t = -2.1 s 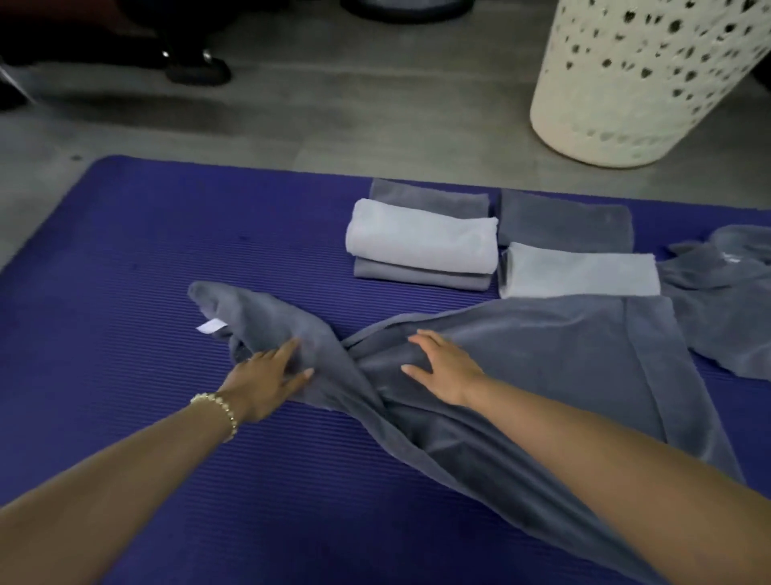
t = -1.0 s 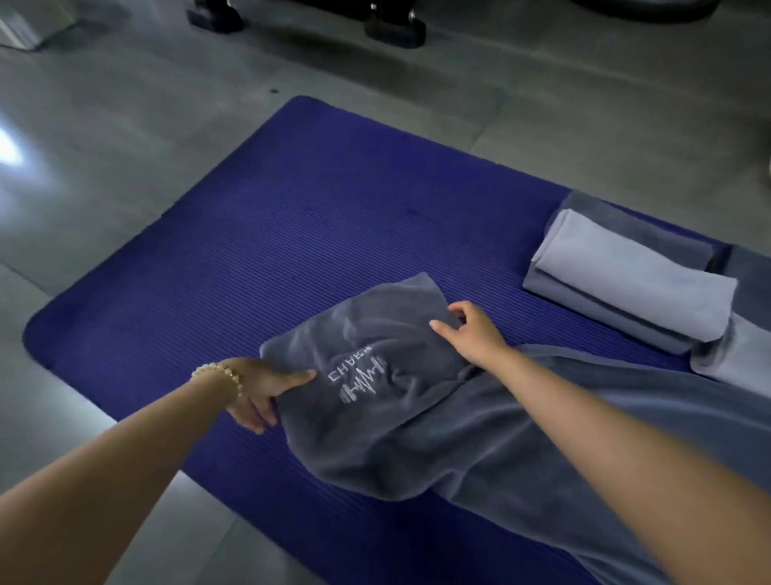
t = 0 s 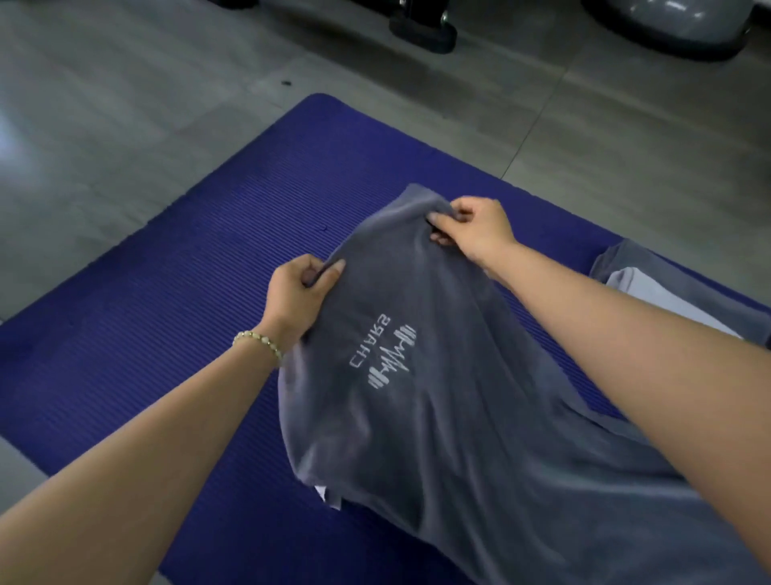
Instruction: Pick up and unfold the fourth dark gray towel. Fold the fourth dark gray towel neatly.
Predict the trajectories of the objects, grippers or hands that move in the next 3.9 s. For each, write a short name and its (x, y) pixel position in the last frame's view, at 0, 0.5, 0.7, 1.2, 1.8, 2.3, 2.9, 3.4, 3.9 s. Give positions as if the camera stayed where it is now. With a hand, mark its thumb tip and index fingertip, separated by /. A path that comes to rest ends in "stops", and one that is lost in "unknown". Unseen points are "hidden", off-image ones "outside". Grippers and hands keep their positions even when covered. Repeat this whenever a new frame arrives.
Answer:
dark gray towel with white logo: (506, 446) (475, 449) (456, 461) (456, 452) (461, 469) (623, 547) outside outside outside
left hand: (341, 263)/(326, 285) (306, 382)/(306, 391) (265, 335)/(253, 352) (271, 367)/(259, 379) (261, 383)/(251, 394) (445, 407)/(436, 393) outside outside outside
right hand: (429, 221)/(436, 225) (385, 357)/(390, 340) (397, 341)/(403, 327) (449, 302)/(464, 292) (463, 309)/(473, 288) (635, 479)/(628, 431) outside outside outside

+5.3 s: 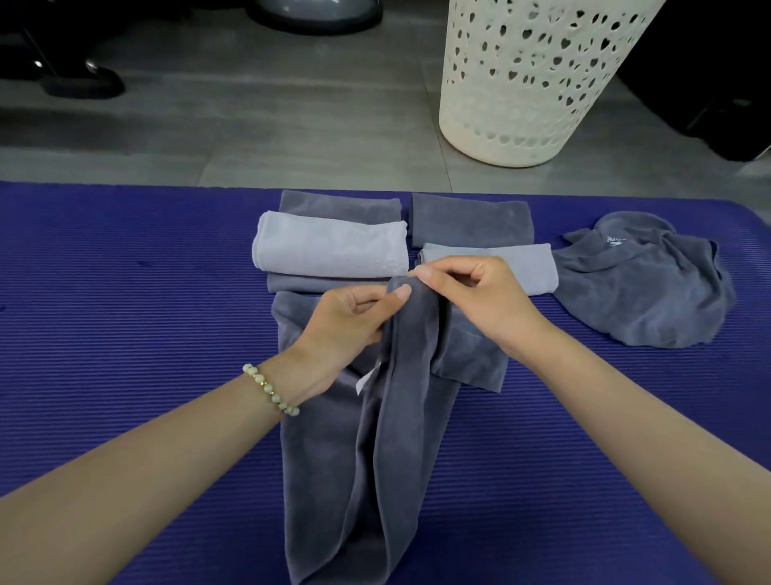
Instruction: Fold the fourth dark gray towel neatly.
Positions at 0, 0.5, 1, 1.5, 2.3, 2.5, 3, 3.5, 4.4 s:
dark gray towel with white logo: (373, 416) (364, 413) (364, 416) (363, 414) (360, 424) (359, 424) (363, 431) (357, 434) (364, 429)
left hand: (404, 287)/(413, 304) (352, 334)/(353, 378) (366, 338)/(360, 330) (397, 338)/(386, 353) (359, 357)/(356, 378) (360, 344)/(350, 367) (376, 318)/(387, 335) (385, 322)/(394, 332) (395, 296)/(418, 322)
right hand: (418, 270)/(410, 270) (451, 363)/(459, 356) (456, 367)/(475, 361) (463, 368)/(477, 369) (450, 357)/(448, 368) (471, 339)/(482, 342) (426, 398)/(418, 348) (419, 382)/(438, 357) (417, 305)/(416, 305)

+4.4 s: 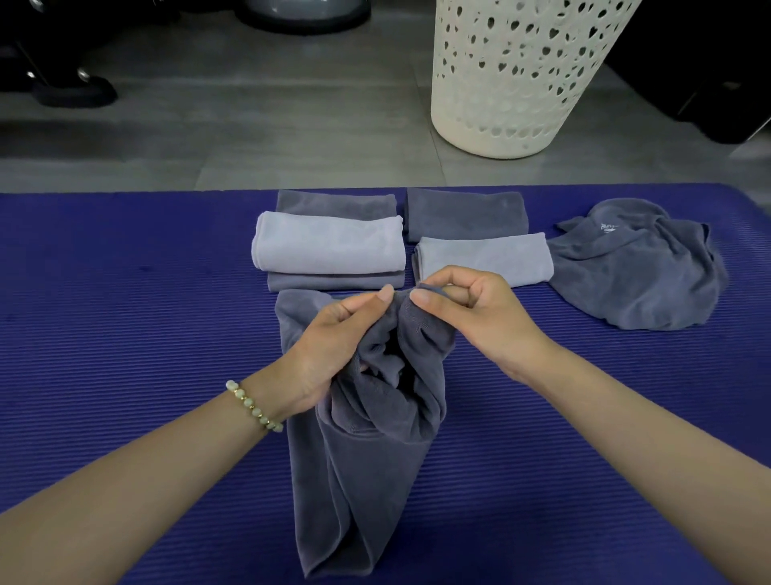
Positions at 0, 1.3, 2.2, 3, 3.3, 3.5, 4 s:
dark gray towel with white logo: (367, 416) (337, 168) (382, 126) (364, 403) (363, 405) (363, 406) (359, 400)
left hand: (393, 289)/(415, 313) (108, 94)/(93, 110) outside/(144, 26) (241, 367)/(236, 373) (254, 323)/(248, 329) (255, 312)/(255, 318) (266, 352)/(259, 337)
right hand: (414, 296)/(413, 297) outside (671, 25)/(644, 40) (474, 346)/(483, 346) (458, 310)/(472, 313) (464, 300)/(463, 310) (442, 328)/(446, 320)

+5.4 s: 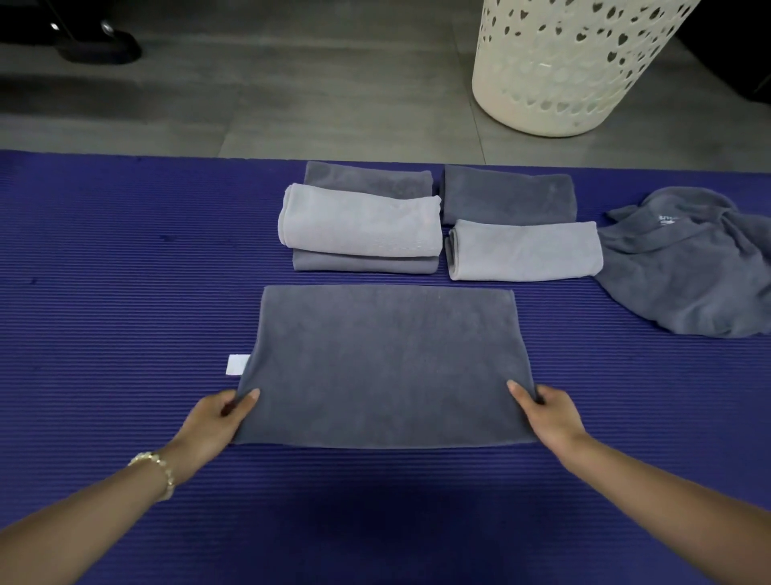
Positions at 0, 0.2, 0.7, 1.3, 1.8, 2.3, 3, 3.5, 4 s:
dark gray towel with white logo: (388, 365) (389, 366) (388, 367) (451, 370) (467, 367) (463, 373) (465, 370) (389, 292) (372, 372)
left hand: (261, 393)/(263, 411) (259, 401)/(248, 420) (281, 364)/(282, 368) (409, 342)/(401, 312) (454, 366)/(448, 325) (463, 296)/(441, 278) (479, 327)/(465, 320) (384, 263)/(383, 251) (325, 396)/(319, 347)
right hand: (506, 379)/(509, 401) (515, 381)/(519, 403) (474, 417)/(463, 373) (484, 335)/(475, 355) (518, 341)/(519, 354) (515, 345)/(516, 355) (513, 349)/(516, 349) (465, 330)/(441, 335) (447, 386)/(463, 357)

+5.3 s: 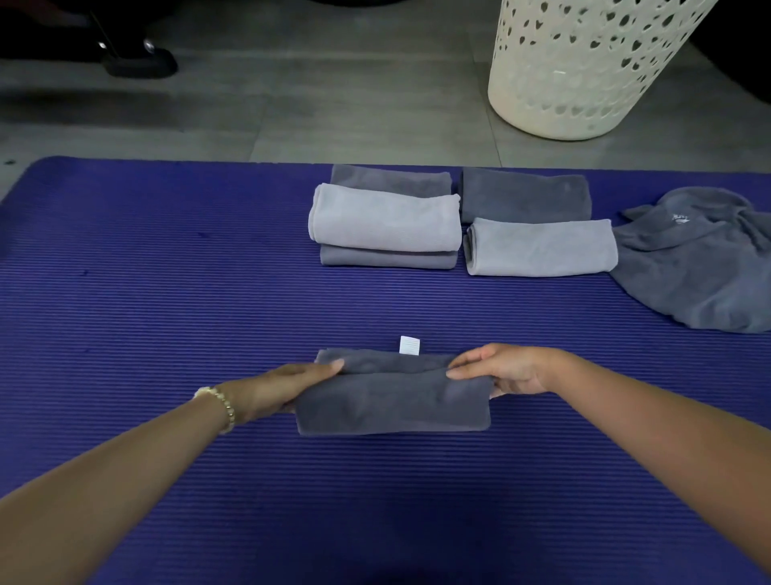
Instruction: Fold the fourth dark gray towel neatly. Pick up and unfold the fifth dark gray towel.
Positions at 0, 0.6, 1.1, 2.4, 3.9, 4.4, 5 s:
dark gray towel with white logo: (395, 393) (394, 368) (393, 368) (392, 171) stops
dark gray towel with white logo: (701, 259) (701, 259) (701, 259) (701, 259) (688, 267) (650, 323) (374, 385)
left hand: (345, 368)/(354, 381) (340, 326)/(324, 338) (336, 344)/(326, 381) (357, 207)/(346, 186) (571, 278)/(543, 255) (627, 318)/(628, 352) (294, 341)/(280, 355)
right hand: (446, 378)/(443, 377) (445, 360)/(464, 349) (449, 356)/(461, 385) (423, 178)/(439, 153) (686, 291)/(704, 309) (630, 338)/(616, 366) (517, 327)/(532, 323)

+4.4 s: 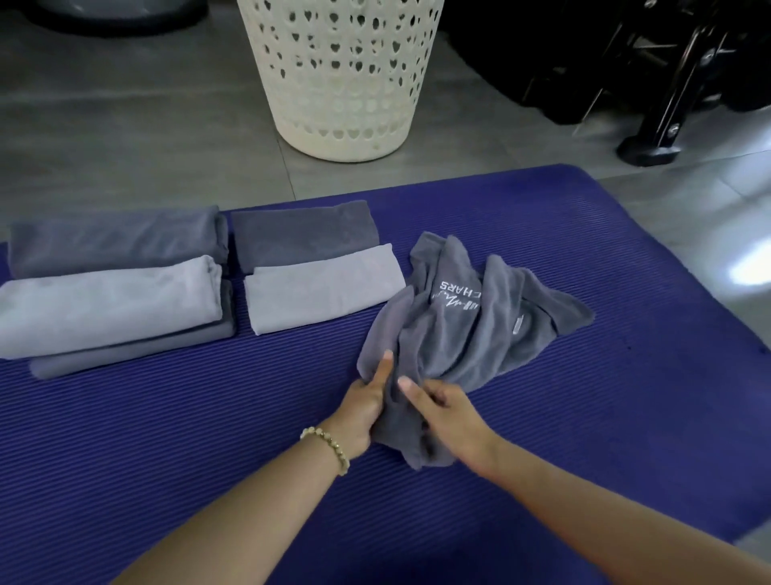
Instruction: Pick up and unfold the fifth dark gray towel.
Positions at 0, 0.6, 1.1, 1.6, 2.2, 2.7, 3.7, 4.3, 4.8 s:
dark gray towel with white logo: (458, 332) (159, 511) (152, 528) (99, 509) (118, 540) (152, 443) (221, 483) (322, 412) (461, 404)
left hand: (402, 354)/(415, 386) outside (73, 450)/(97, 451) (235, 453)/(258, 430) (176, 468)/(143, 503) (60, 321)/(117, 347) (103, 378)/(179, 394) (365, 251)/(349, 286) (532, 230)/(523, 247)
right hand: (397, 381)/(400, 411) (296, 395)/(327, 376) (174, 441)/(208, 450) (246, 476)/(257, 485) (223, 440)/(243, 484) (38, 326)/(1, 353) (146, 366)/(172, 402) (442, 430)/(430, 430) (628, 400)/(589, 408)

